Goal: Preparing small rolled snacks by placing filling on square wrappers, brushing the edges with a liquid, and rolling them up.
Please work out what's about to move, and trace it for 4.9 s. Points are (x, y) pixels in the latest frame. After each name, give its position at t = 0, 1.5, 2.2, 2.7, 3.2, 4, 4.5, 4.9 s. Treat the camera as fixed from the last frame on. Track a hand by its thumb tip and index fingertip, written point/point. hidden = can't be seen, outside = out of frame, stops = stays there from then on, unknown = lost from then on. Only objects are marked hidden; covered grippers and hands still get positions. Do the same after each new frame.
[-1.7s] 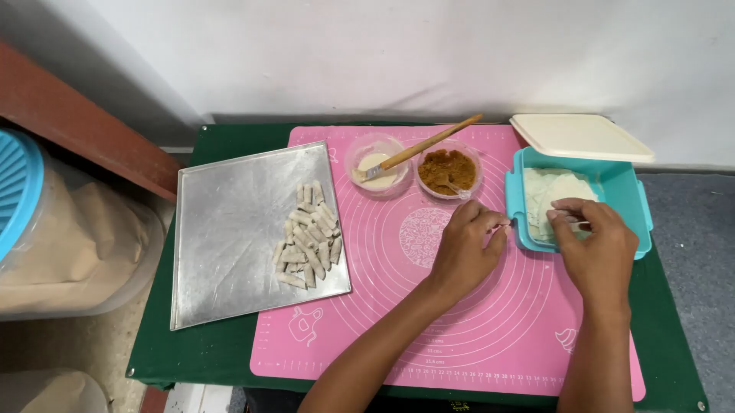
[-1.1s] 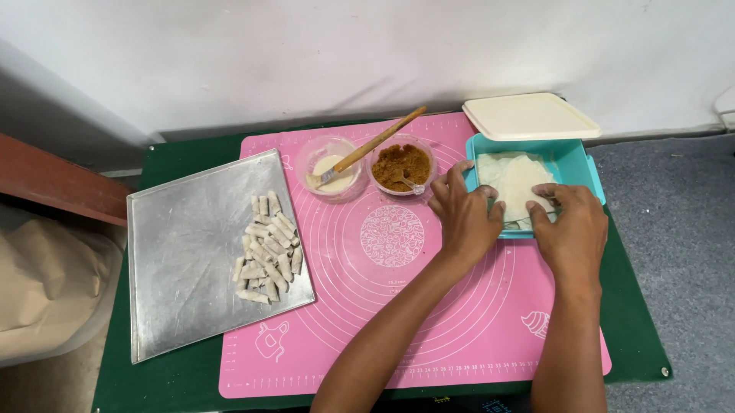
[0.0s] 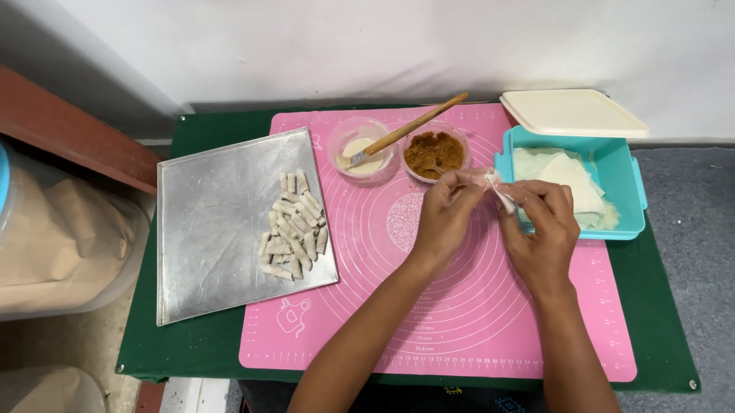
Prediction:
thin white triangular wrapper: (494, 186) (405, 234) (409, 234) stops
small clear plastic spoon: (440, 171) (440, 171) (440, 171) (440, 171) (445, 156) (439, 174) (437, 171) (435, 167)
left hand: (483, 183)/(482, 183) (389, 242)/(386, 228) (384, 234)/(385, 228) (399, 191)/(402, 189) (419, 175)/(421, 180) (417, 183)/(419, 187) stops
right hand: (504, 197)/(502, 186) (424, 240)/(423, 231) (433, 228)/(433, 222) (443, 180)/(453, 172) (455, 161)/(460, 154) (451, 178)/(453, 175) (449, 175)/(453, 168) (446, 171)/(449, 166)

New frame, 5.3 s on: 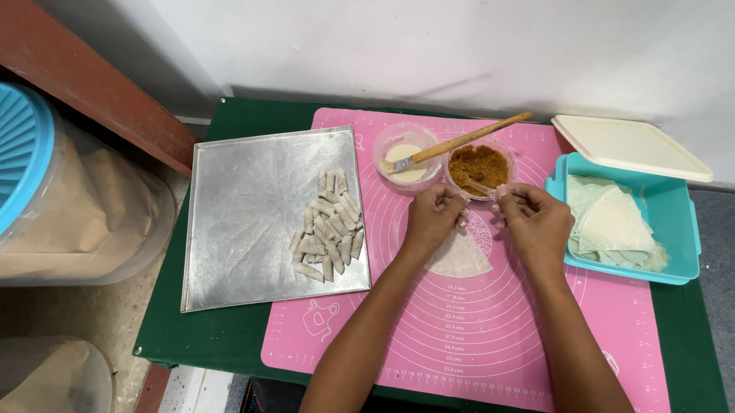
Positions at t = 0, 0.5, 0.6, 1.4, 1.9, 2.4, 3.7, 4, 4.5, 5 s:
small clear plastic spoon: (483, 188) (486, 187) (482, 191) (495, 211) (480, 258) (476, 257) (508, 230) (509, 183) (486, 187) (487, 179)
left hand: (465, 199)/(467, 202) (463, 197)/(466, 201) (464, 198)/(466, 202) (433, 220)/(441, 216) (451, 262)/(443, 245) (454, 259)/(446, 245) (428, 227)/(437, 226) (452, 195)/(455, 200) (464, 194)/(464, 198) (440, 190)/(443, 200)
right hand: (500, 196)/(503, 191) (504, 196)/(507, 191) (501, 197)/(505, 191) (519, 221)/(522, 214) (504, 263)/(504, 258) (498, 267)/(502, 262) (537, 244)/(542, 236) (534, 191)/(537, 191) (500, 187)/(501, 188) (507, 144)/(513, 140)

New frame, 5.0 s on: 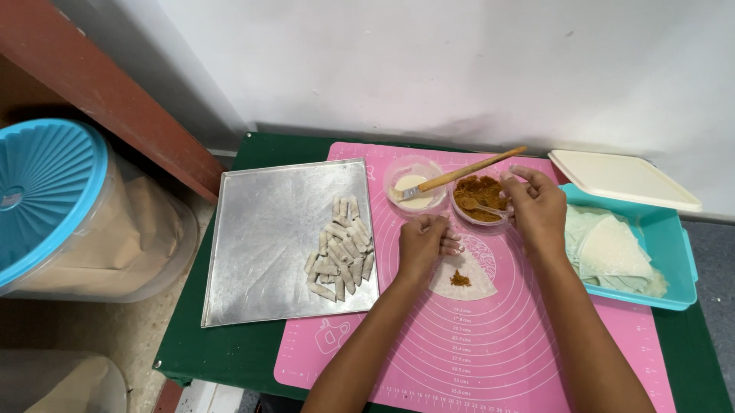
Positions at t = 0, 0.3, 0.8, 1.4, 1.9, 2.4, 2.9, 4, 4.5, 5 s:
wooden-handled pastry brush: (458, 173) (455, 168) (455, 189) (502, 203) (550, 225) (548, 254) (541, 258) (502, 191) (458, 176) (457, 172)
left hand: (445, 217)/(448, 227) (412, 210)/(416, 222) (409, 211)/(411, 217) (408, 212)/(410, 213) (424, 225)/(424, 224) (445, 253)/(441, 253) (445, 252)/(439, 251) (409, 222)/(401, 198) (409, 225)/(402, 203) (412, 228)/(403, 202)
right hand: (505, 176)/(511, 173) (477, 157)/(485, 156) (462, 192)/(465, 186) (532, 196)/(526, 202) (584, 222)/(574, 227) (578, 251)/(571, 255) (569, 255)/(565, 255) (533, 191)/(519, 192) (473, 172)/(471, 177) (477, 186)/(478, 181)

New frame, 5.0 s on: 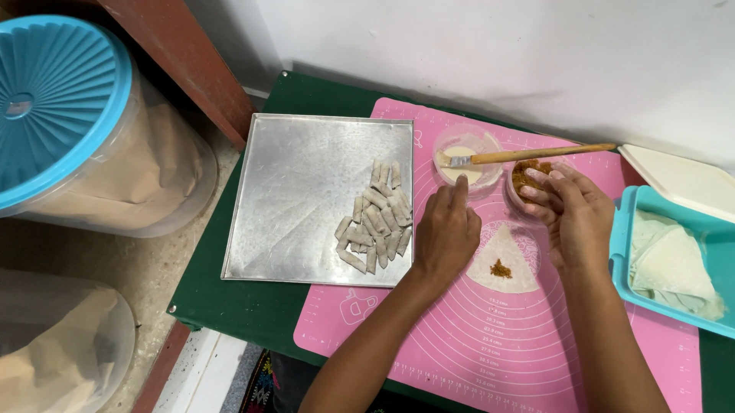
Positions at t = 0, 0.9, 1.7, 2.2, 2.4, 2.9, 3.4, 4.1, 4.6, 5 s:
left hand: (468, 210)/(464, 180) (486, 237)/(488, 232) (502, 272)/(498, 262) (498, 281)/(499, 266) (497, 282)/(497, 268) (499, 283)/(495, 267) (500, 284)/(493, 265) (490, 292)/(490, 275) (496, 289)/(481, 279) (499, 290)/(486, 281)
right hand: (555, 175)/(553, 169) (485, 273)/(494, 276) (514, 280)/(522, 287) (514, 282)/(525, 292) (528, 279)/(542, 284) (522, 285)/(537, 286) (514, 281)/(521, 281) (520, 281)/(518, 268) (510, 299)/(520, 279) (516, 281)/(512, 278)

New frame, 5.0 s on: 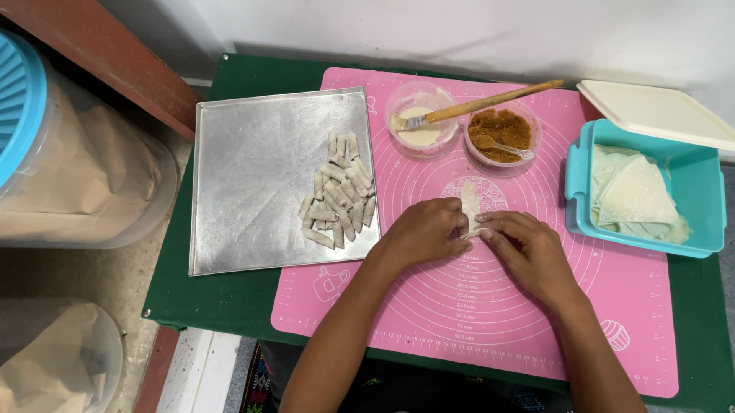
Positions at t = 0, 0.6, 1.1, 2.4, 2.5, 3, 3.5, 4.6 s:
left hand: (466, 246)/(454, 240) (461, 234)/(454, 231) (464, 239)/(459, 236) (462, 232)/(459, 227) (463, 232)/(460, 220) (465, 234)/(461, 221) (463, 219)/(456, 219) (460, 223)/(454, 218)
right hand: (481, 234)/(478, 232) (481, 231)/(492, 236) (482, 237)/(482, 225) (478, 235)/(484, 224) (482, 233)/(483, 226) (484, 230)/(480, 224) (485, 220)/(484, 215) (481, 218)/(480, 212)

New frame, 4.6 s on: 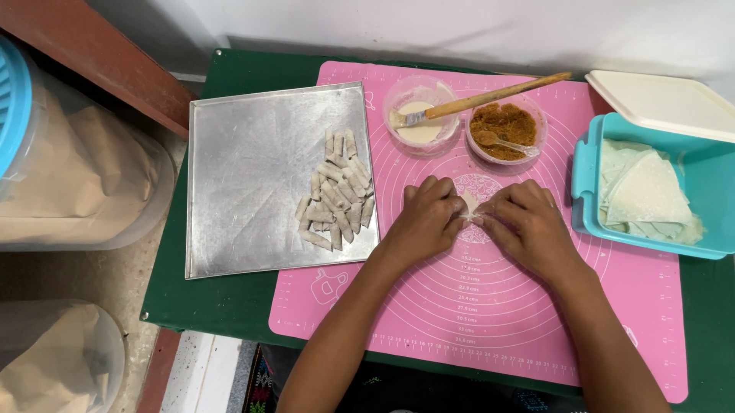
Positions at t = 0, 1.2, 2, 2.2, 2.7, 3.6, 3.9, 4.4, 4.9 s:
thin white triangular wrapper: (470, 210) (472, 212) (467, 204) (468, 196) (466, 192) (424, 210) (341, 209) (342, 216) hidden
left hand: (460, 224)/(454, 219) (461, 220)/(462, 214) (459, 202)/(457, 205) (459, 197)/(460, 196) (449, 197)/(455, 186) (418, 228)/(417, 214) (340, 229)/(335, 216) (334, 227)/(330, 214) (468, 225)/(465, 227)
right hand: (481, 219)/(481, 213) (477, 217)/(480, 212) (473, 212)/(471, 199) (477, 202)/(474, 195) (475, 200)/(472, 191) (428, 223)/(430, 201) (347, 216)/(356, 194) (354, 217)/(359, 199) (511, 209)/(514, 206)

